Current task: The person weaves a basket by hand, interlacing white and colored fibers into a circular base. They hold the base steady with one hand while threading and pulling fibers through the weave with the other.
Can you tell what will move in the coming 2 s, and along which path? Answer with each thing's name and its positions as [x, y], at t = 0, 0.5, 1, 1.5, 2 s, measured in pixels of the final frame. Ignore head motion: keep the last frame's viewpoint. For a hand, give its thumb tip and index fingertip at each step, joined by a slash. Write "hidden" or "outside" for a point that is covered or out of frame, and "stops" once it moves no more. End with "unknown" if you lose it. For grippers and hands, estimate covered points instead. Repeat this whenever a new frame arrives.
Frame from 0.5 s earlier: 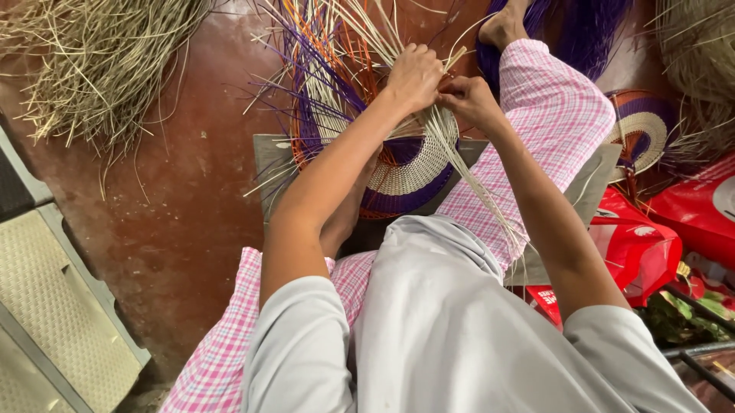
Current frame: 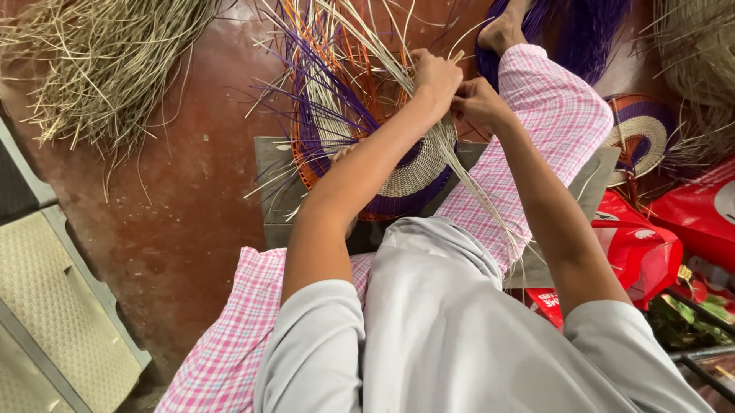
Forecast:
white fiber strand: [456, 60] [449, 72] [478, 82] [456, 67] [467, 73]
left hand: [437, 93]/[428, 86] [431, 93]/[425, 96] [421, 126]/[434, 108] [427, 127]/[435, 111] [442, 109]/[423, 111]
right hand: [443, 102]/[444, 108] [439, 99]/[436, 107] [552, 44]/[549, 42] [438, 106]/[439, 109] [447, 93]/[447, 99]

